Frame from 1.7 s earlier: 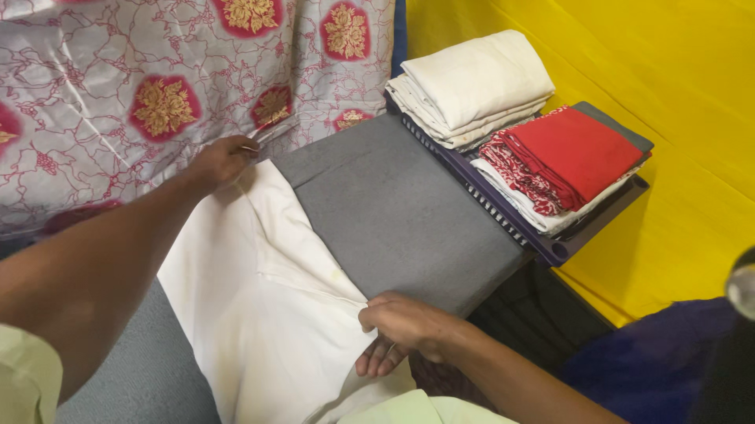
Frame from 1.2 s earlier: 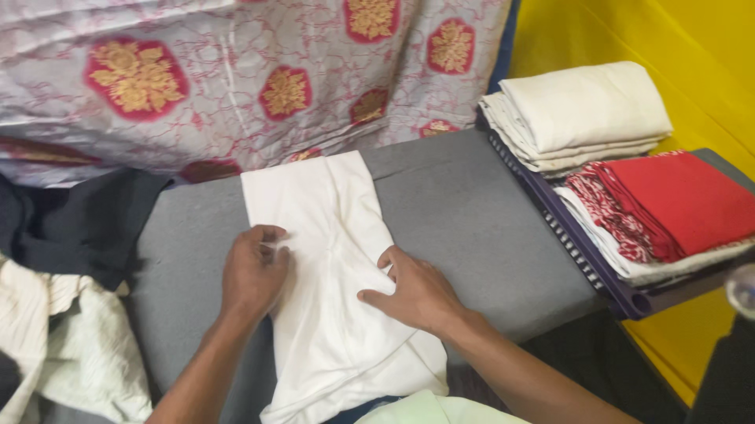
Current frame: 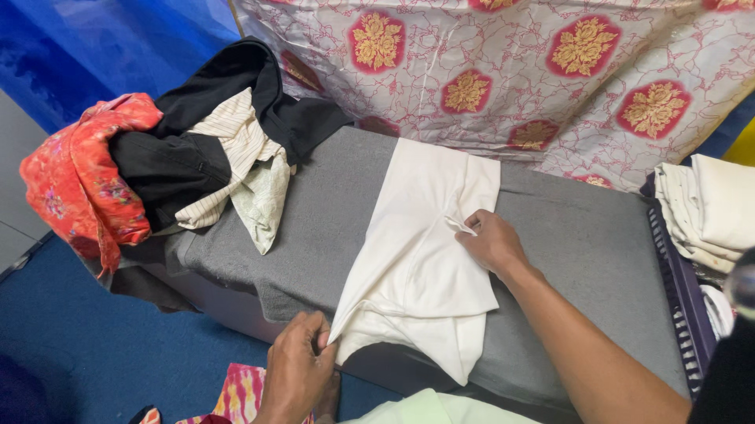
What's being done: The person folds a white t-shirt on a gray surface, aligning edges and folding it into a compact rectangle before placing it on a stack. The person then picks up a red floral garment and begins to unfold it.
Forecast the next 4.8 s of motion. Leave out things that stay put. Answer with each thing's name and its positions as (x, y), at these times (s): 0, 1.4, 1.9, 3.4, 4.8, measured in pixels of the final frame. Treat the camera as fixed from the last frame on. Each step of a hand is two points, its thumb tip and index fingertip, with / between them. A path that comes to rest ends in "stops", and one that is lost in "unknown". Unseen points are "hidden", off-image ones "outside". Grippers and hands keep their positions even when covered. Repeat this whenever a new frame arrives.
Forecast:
left hand: (329, 337)/(319, 337) (341, 290)/(337, 278) (333, 323)/(327, 313) (338, 340)/(340, 326) (392, 324)/(393, 319)
right hand: (456, 236)/(468, 228) (450, 234)/(442, 232) (455, 253)/(476, 247) (377, 231)/(368, 220) (454, 291)/(467, 293)

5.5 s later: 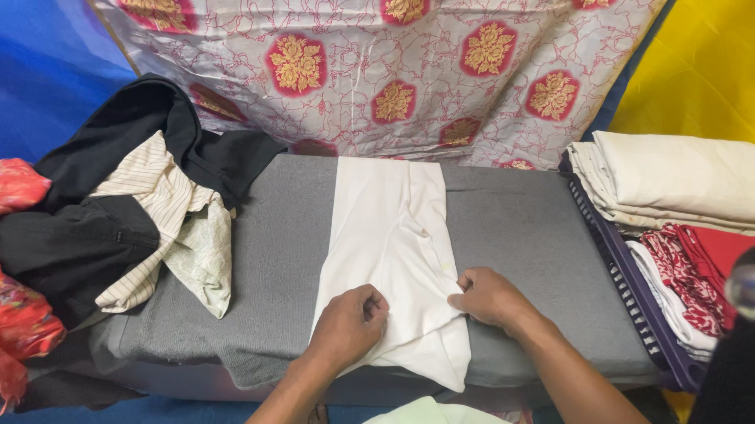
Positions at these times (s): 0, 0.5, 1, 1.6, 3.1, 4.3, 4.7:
white t-shirt: (389, 265) (400, 272) (401, 264) (400, 265) (405, 254) (418, 275) (408, 275)
left hand: (379, 314)/(381, 314) (415, 232)/(431, 207) (422, 213)/(419, 210) (443, 263)/(467, 261) (367, 324)/(327, 307) (383, 378)/(369, 339) (416, 358)/(420, 351)
right hand: (450, 303)/(456, 301) (448, 300)/(454, 298) (471, 296)/(465, 320) (474, 288)/(467, 297) (468, 335)/(482, 341) (470, 397)/(486, 331) (469, 394)/(490, 351)

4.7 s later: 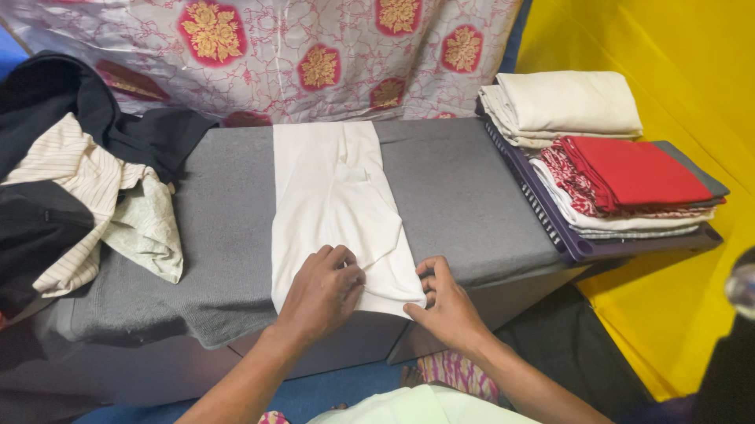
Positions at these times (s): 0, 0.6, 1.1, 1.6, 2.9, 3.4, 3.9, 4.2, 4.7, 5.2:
white t-shirt: (339, 218) (331, 220) (330, 223) (332, 216) (323, 211) (331, 210) (327, 213) (326, 215) (334, 220) (338, 222)
left hand: (356, 287)/(358, 281) (336, 286)/(341, 276) (319, 306)/(323, 284) (298, 315)/(293, 287) (259, 250)/(255, 255) (292, 190)/(284, 191) (286, 200)/(280, 209) (301, 274)/(295, 281) (301, 305)/(311, 304) (303, 310)/(287, 301)
right hand: (407, 309)/(420, 271) (413, 304)/(416, 298) (410, 316)/(416, 300) (350, 290)/(344, 273) (352, 254)/(361, 259) (357, 257)/(364, 263) (349, 251)/(327, 209) (337, 263)/(328, 243) (408, 276)/(426, 298) (406, 283)/(411, 274)

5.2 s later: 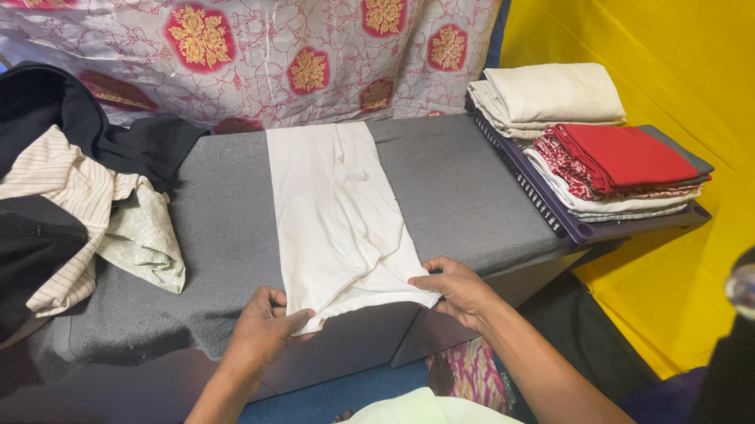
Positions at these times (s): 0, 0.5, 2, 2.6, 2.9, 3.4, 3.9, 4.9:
white t-shirt: (340, 221) (335, 213) (333, 209) (334, 192) (333, 189) (333, 186) (329, 182) (327, 181)
left hand: (311, 311)/(293, 304) (275, 288)/(262, 290) (281, 261)/(289, 251) (281, 199)/(286, 200) (279, 193)/(276, 195) (279, 180)/(276, 186) (306, 200)/(282, 171) (303, 234)/(316, 199)
right hand: (411, 279)/(415, 271) (419, 275)/(427, 272) (424, 232)/(411, 238) (397, 191)/(398, 195) (390, 177)/(390, 178) (377, 169)/(376, 175) (367, 187)/(381, 163) (380, 221)/(354, 194)

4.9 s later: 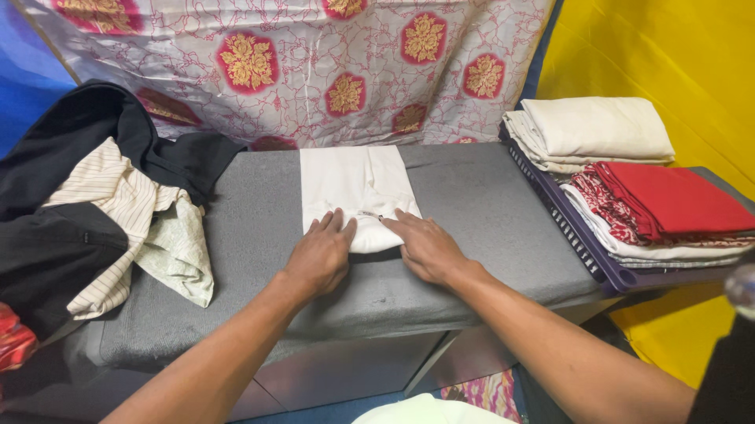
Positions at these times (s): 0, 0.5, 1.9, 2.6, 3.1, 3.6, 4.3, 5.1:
white t-shirt: (357, 203) (361, 234) (352, 241) (343, 248) (346, 242) (357, 232) (356, 248) (354, 245)
left hand: (330, 254)/(345, 219) (331, 335)/(352, 268) (391, 192)/(356, 170) (394, 193)/(354, 169) (390, 195)/(354, 172) (389, 183)/(364, 172) (308, 217)/(286, 210) (317, 277)/(296, 295)
right hand: (408, 246)/(383, 217) (421, 308)/(392, 269) (347, 129)/(343, 138) (344, 128)/(343, 127) (337, 148)/(339, 147) (399, 184)/(402, 177) (417, 231)/(420, 233) (400, 252)/(424, 275)

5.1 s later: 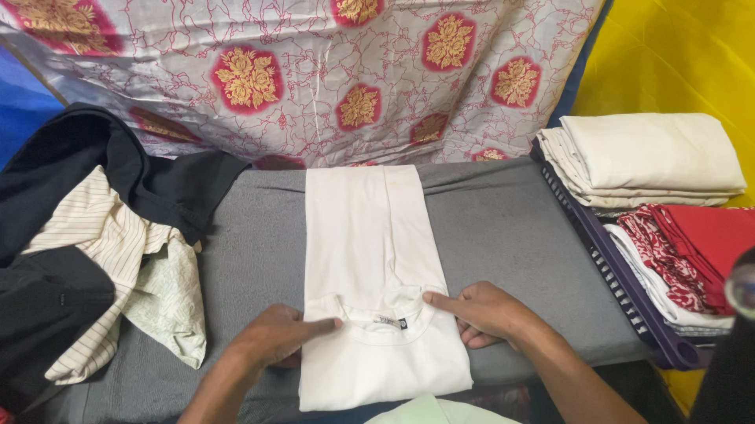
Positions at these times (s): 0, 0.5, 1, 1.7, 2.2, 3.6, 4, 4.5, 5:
white t-shirt: (377, 289) (379, 278) (375, 237) (371, 226) (369, 226) (371, 154) (378, 245) (383, 260) (386, 260)
left hand: (336, 326)/(313, 340) (319, 317)/(300, 295) (311, 252)/(322, 236) (317, 224)/(305, 233) (331, 237)/(304, 248) (311, 158)/(316, 134) (330, 268)/(330, 267) (329, 300)/(326, 297) (320, 231)/(317, 240)
right hand: (430, 302)/(456, 326) (454, 306)/(455, 285) (466, 234)/(449, 240) (420, 216)/(425, 228) (405, 225)/(435, 235) (428, 154)/(413, 139) (425, 265)/(421, 261) (442, 294)/(432, 290) (446, 223)/(447, 233)

